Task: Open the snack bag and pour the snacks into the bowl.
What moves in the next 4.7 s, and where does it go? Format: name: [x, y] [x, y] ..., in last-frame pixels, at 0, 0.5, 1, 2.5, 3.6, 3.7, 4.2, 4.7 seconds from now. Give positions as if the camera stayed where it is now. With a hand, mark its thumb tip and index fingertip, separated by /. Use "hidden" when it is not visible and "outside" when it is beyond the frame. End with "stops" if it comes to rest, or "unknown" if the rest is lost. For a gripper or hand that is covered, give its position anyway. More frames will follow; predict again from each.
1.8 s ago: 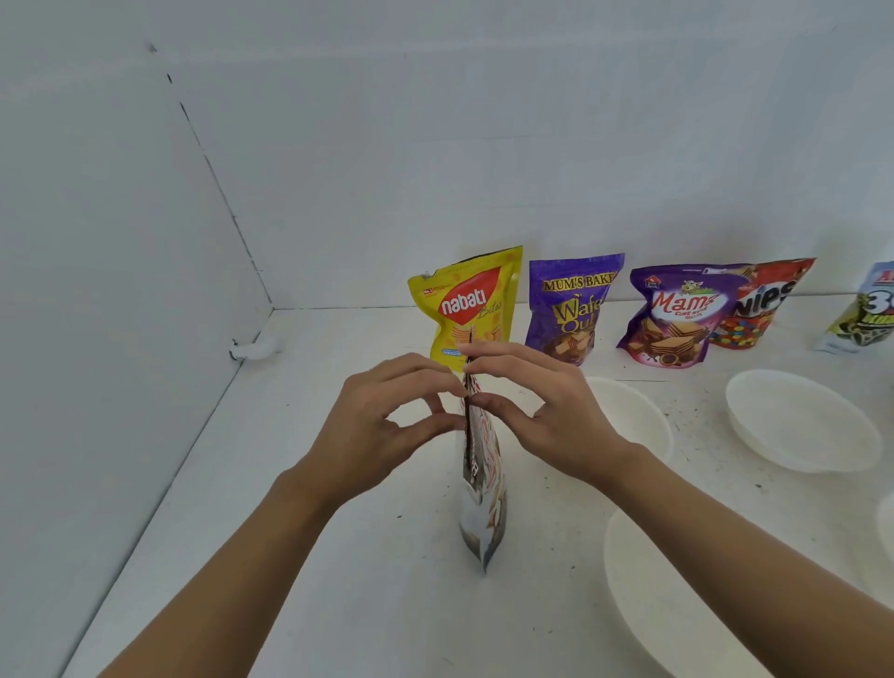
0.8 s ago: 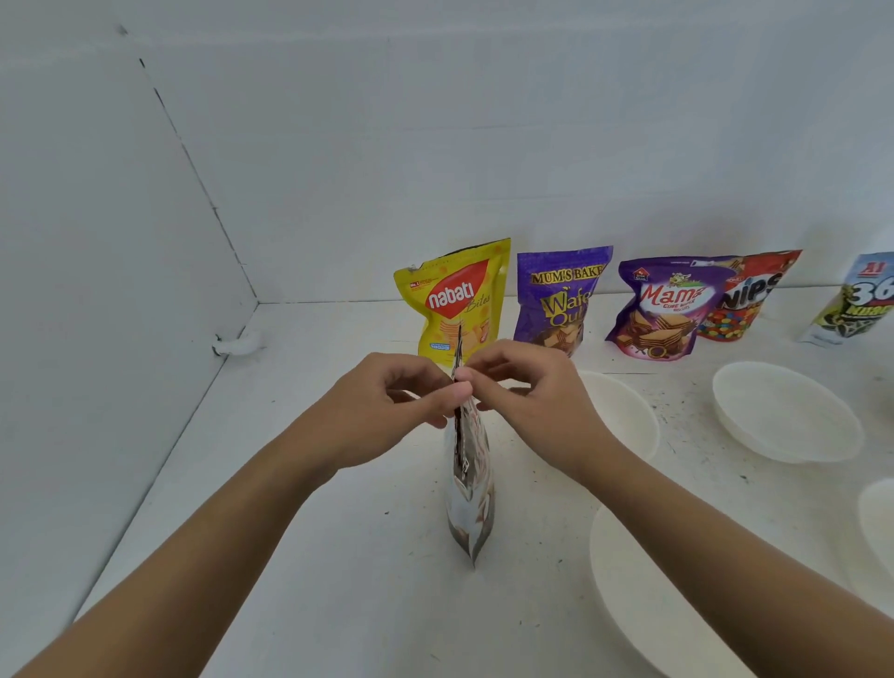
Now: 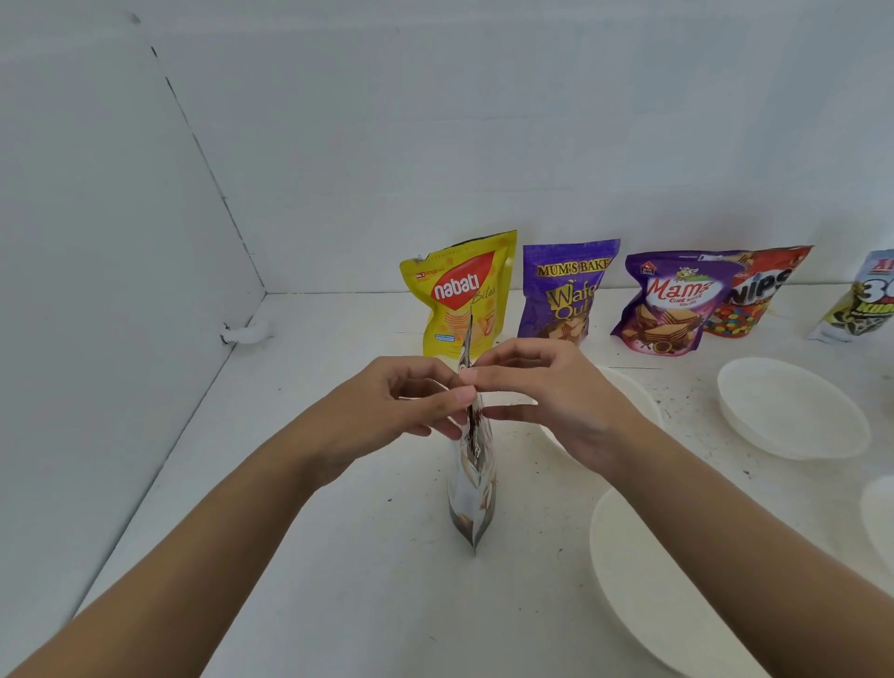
white and brown SooMi snack bag: [472, 453] [471, 455] [473, 452] [475, 452] [494, 450] [495, 450] [490, 454] [470, 453]
left hand: [473, 388]/[474, 398] [468, 398]/[471, 412] [469, 406]/[476, 418] [474, 405]/[486, 422] [501, 401]/[502, 385] [504, 418]/[511, 387] [489, 403]/[497, 395] [475, 410]/[476, 405]
right hand: [464, 376]/[470, 372] [465, 376]/[470, 378] [465, 380]/[473, 379] [494, 407]/[484, 396] [528, 384]/[509, 388] [527, 386]/[509, 389] [524, 386]/[501, 389] [507, 397]/[500, 396]

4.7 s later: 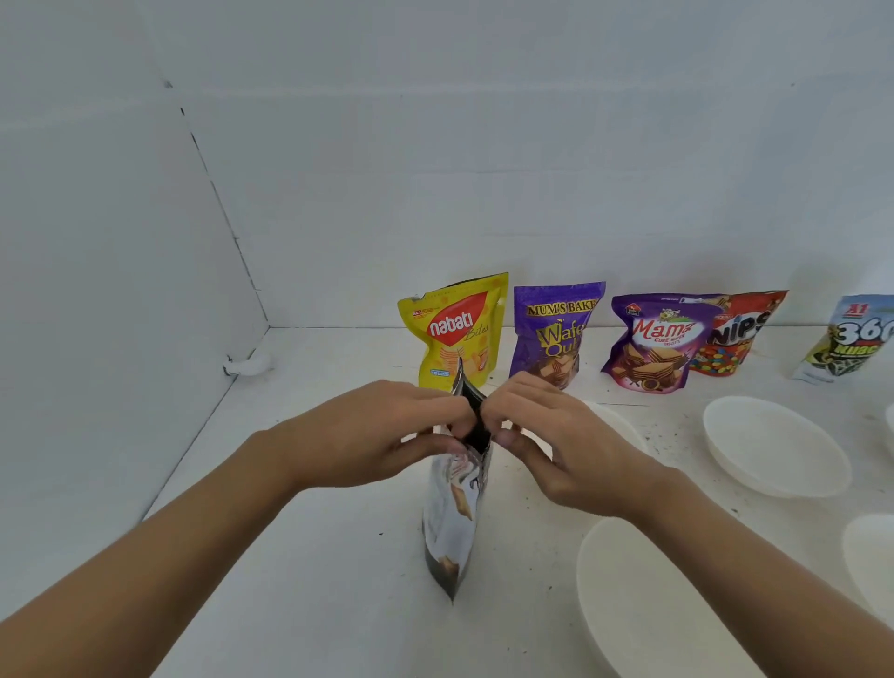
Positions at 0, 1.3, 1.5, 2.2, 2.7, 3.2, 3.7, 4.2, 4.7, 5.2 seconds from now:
white and brown SooMi snack bag: [457, 484] [448, 465] [443, 455] [433, 461] [432, 447] [431, 446] [432, 416] [445, 371] [467, 372] [478, 382]
left hand: [462, 442]/[464, 438] [427, 487]/[417, 459] [416, 470]/[409, 460] [404, 415]/[406, 409] [387, 485]/[383, 478] [388, 498]/[391, 501] [372, 462]/[373, 452] [372, 399]/[348, 374] [397, 404]/[367, 362] [411, 396]/[394, 357]
right hand: [493, 430]/[486, 429] [461, 444]/[461, 420] [467, 408]/[460, 378] [445, 396]/[435, 398] [465, 371]/[462, 343] [393, 393]/[372, 380] [429, 339]/[430, 334] [482, 271]/[485, 270] [535, 275]/[537, 275] [558, 351]/[568, 326]

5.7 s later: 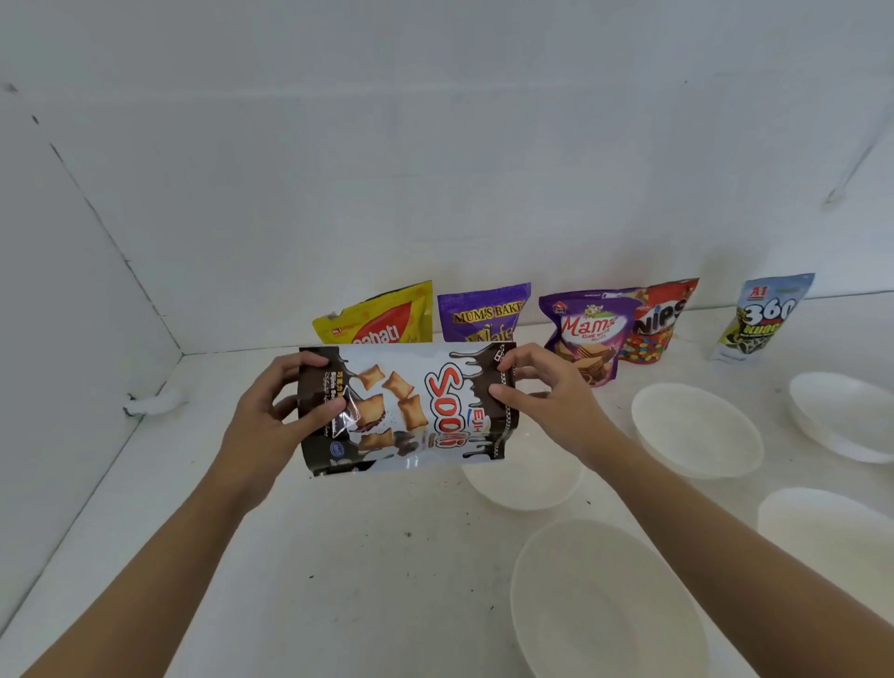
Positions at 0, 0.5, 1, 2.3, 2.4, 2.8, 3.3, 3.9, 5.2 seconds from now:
white and brown SooMi snack bag: [405, 407] [427, 399] [436, 391] [449, 389] [448, 388] [450, 388] [445, 387] [456, 373] [478, 372]
left hand: [337, 402]/[325, 364] [369, 378]/[358, 342] [384, 366]/[377, 327] [412, 357]/[409, 315] [414, 356]/[412, 314] [419, 352]/[422, 308] [412, 353]/[413, 307] [436, 330]/[443, 286] [471, 309]/[481, 276]
right hand: [495, 383]/[502, 367] [515, 390]/[520, 373] [521, 395]/[530, 380] [531, 406]/[547, 390] [531, 406]/[547, 392] [534, 412]/[551, 395] [533, 409]/[548, 393] [540, 405]/[552, 388] [549, 413]/[564, 401]

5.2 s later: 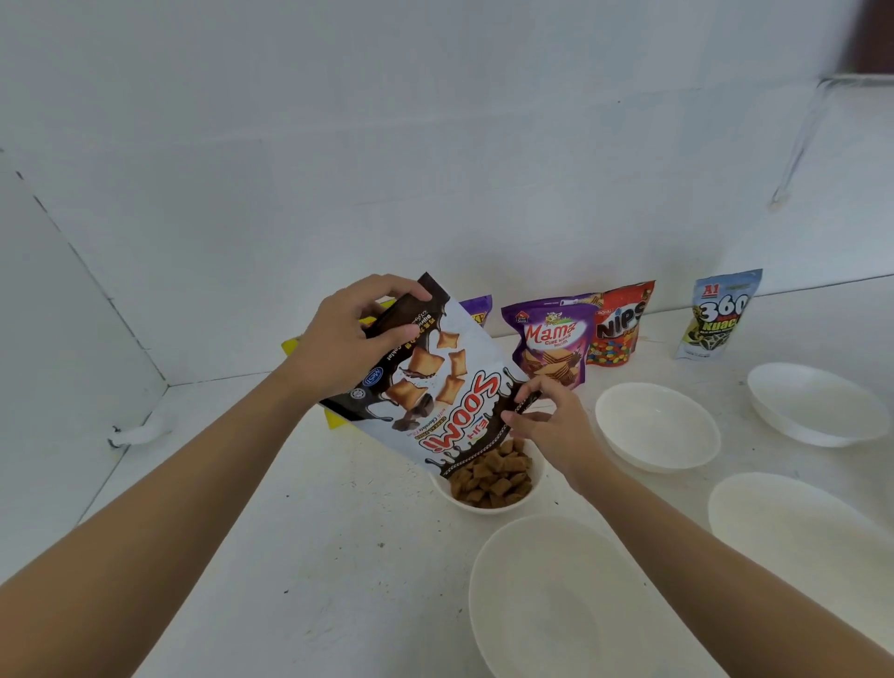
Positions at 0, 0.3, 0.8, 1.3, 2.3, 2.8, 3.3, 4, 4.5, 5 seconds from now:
white and brown SooMi snack bag: [430, 380] [454, 370] [466, 379] [465, 380] [490, 362] [486, 348] [468, 354] [507, 355] [522, 364] [869, 373]
left hand: [415, 321]/[421, 291] [454, 312]/[468, 283] [484, 347]/[507, 309] [420, 398]/[393, 362] [469, 410]/[470, 395] [471, 419]/[464, 387] [469, 424]/[453, 388] [423, 397]/[438, 382] [396, 264]/[414, 270] [721, 280]/[746, 256]
right hand: [506, 417]/[517, 404] [513, 414]/[528, 410] [519, 413]/[521, 408] [516, 414]/[518, 403] [516, 408]/[512, 393] [513, 389]/[519, 374] [524, 411]/[531, 382] [555, 351]/[553, 337] [577, 264]/[595, 237] outside

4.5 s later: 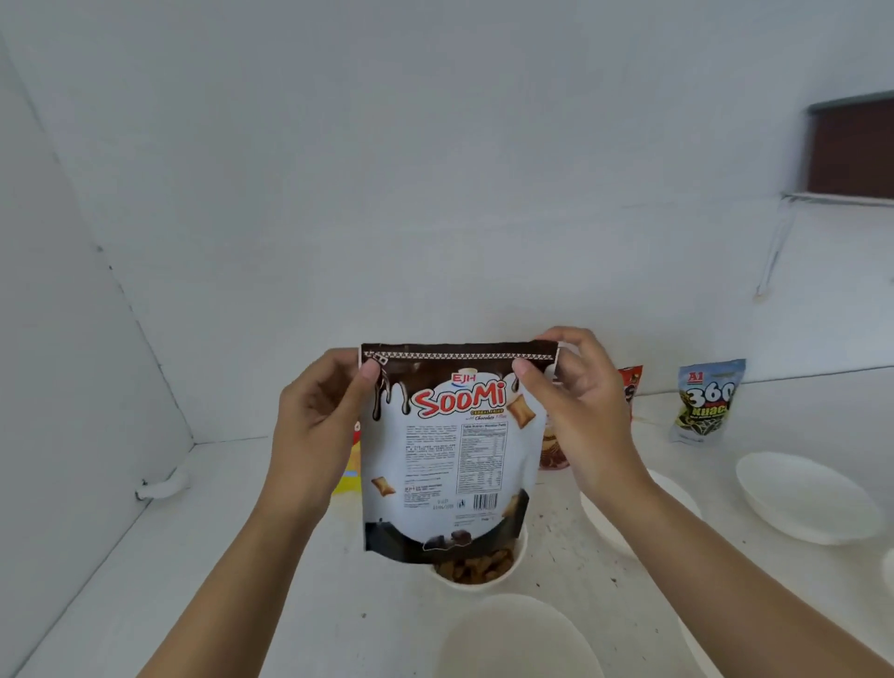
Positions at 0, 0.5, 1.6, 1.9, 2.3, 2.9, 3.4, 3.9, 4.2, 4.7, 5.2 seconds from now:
white and brown SooMi snack bag: [453, 450] [735, 473] outside outside outside outside outside hidden hidden hidden hidden
left hand: [372, 364]/[388, 368] [638, 384]/[653, 366] outside outside outside outside outside outside outside [580, 477]/[579, 476] [393, 416]/[387, 403]
right hand: [520, 365]/[536, 344] [797, 394]/[794, 388] outside outside outside outside outside outside outside [636, 460]/[643, 461] [438, 398]/[442, 398]

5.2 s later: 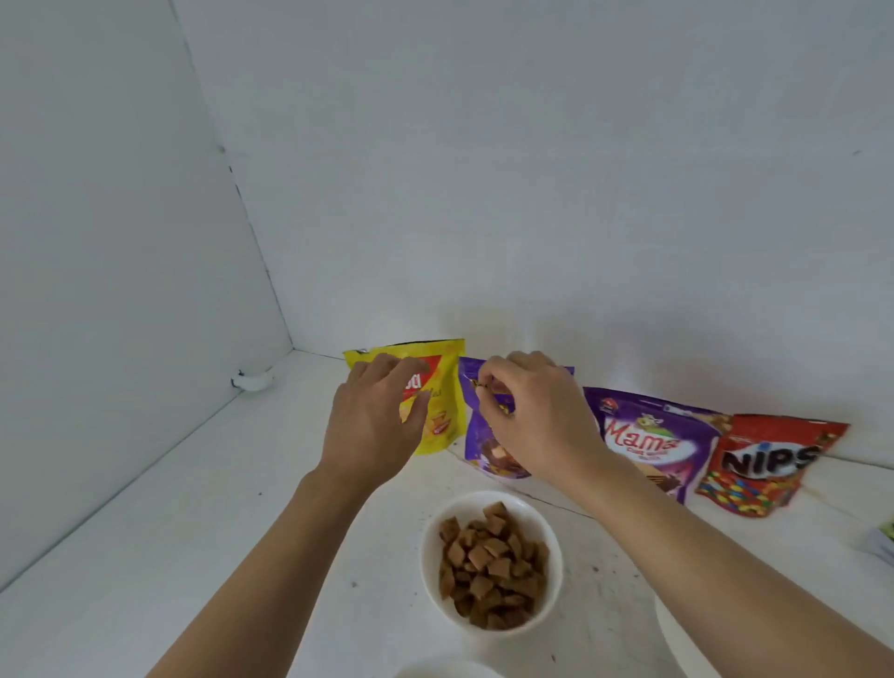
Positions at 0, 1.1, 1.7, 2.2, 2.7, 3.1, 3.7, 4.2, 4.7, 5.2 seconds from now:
yellow Nabati snack bag: [416, 394] [339, 456] [289, 549] [289, 545] [293, 551] [289, 553] [299, 551] [305, 562] [304, 526] [301, 532]
left hand: [424, 393]/[424, 375] [305, 393]/[328, 387] [274, 497]/[268, 511] [258, 486]/[272, 503] [261, 497]/[271, 496] [248, 517]/[258, 504] [255, 501]/[268, 496] [258, 510]/[272, 510] [236, 496]/[266, 492] [237, 496]/[259, 492]
right hand: [482, 389]/[488, 390] [362, 394]/[358, 393] [293, 489]/[291, 482] [299, 486]/[294, 481] [284, 484]/[286, 485] [257, 505]/[274, 493] [305, 491]/[310, 493] [327, 511]/[328, 506] [316, 499]/[337, 490] [285, 518]/[306, 519]

